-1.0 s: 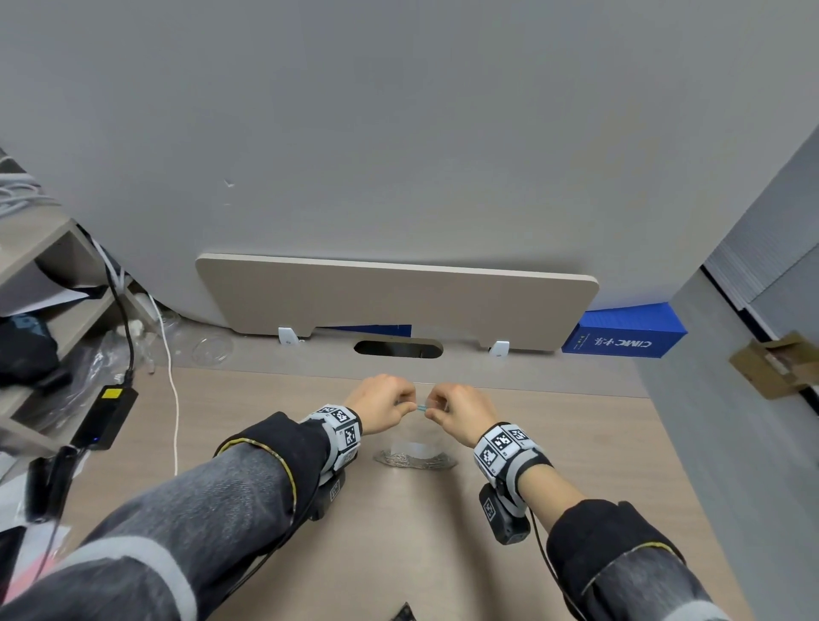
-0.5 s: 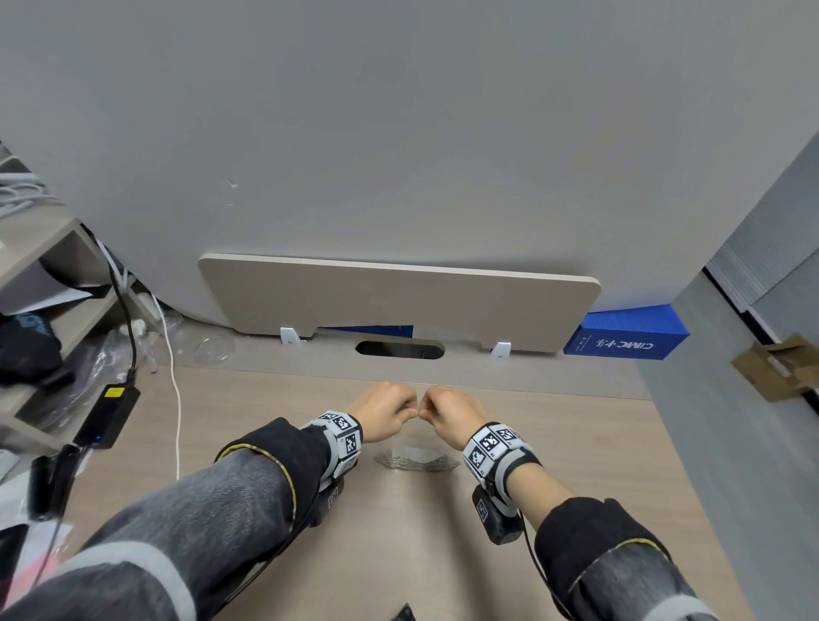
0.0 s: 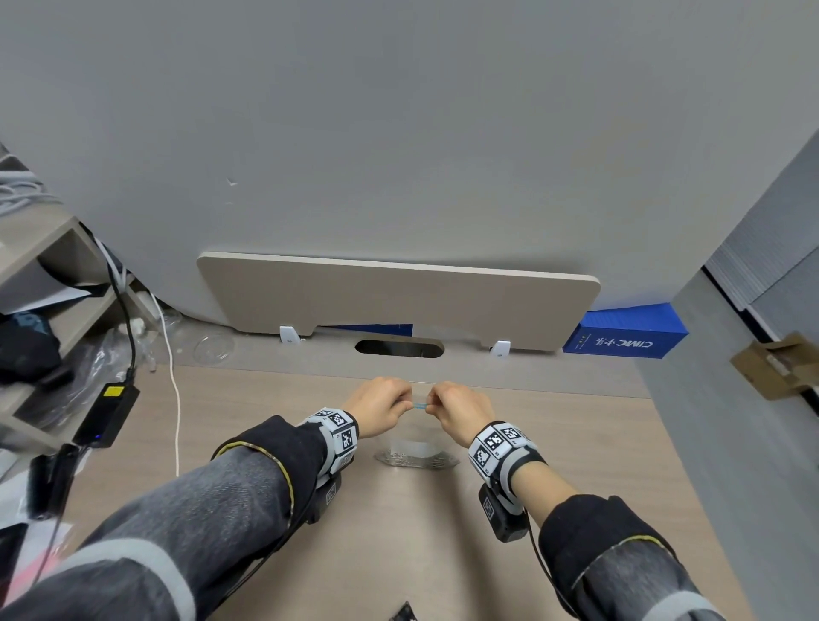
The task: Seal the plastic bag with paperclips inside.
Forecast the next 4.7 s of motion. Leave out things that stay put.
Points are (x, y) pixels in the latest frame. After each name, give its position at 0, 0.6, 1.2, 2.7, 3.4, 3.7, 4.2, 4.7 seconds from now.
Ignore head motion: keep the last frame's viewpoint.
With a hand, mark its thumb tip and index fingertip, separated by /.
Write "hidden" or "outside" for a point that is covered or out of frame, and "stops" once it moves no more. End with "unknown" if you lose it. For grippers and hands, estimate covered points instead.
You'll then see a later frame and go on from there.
clear zip bag with paperclips: (417, 439) (417, 437) (419, 436) (412, 430) (411, 427) (415, 429) (411, 428) (417, 422)
left hand: (410, 402)/(404, 406) (415, 404)/(409, 402) (413, 408)/(408, 415) (410, 404)/(401, 398) (401, 392)/(388, 403) (389, 395)/(381, 409) (384, 395)/(376, 408) (381, 387)/(372, 402)
right hand: (427, 402)/(429, 405) (443, 411)/(450, 415) (453, 407)/(459, 417) (448, 402)/(458, 408) (438, 400)/(447, 404) (443, 409)/(449, 410) (432, 405)/(446, 414) (468, 398)/(476, 408)

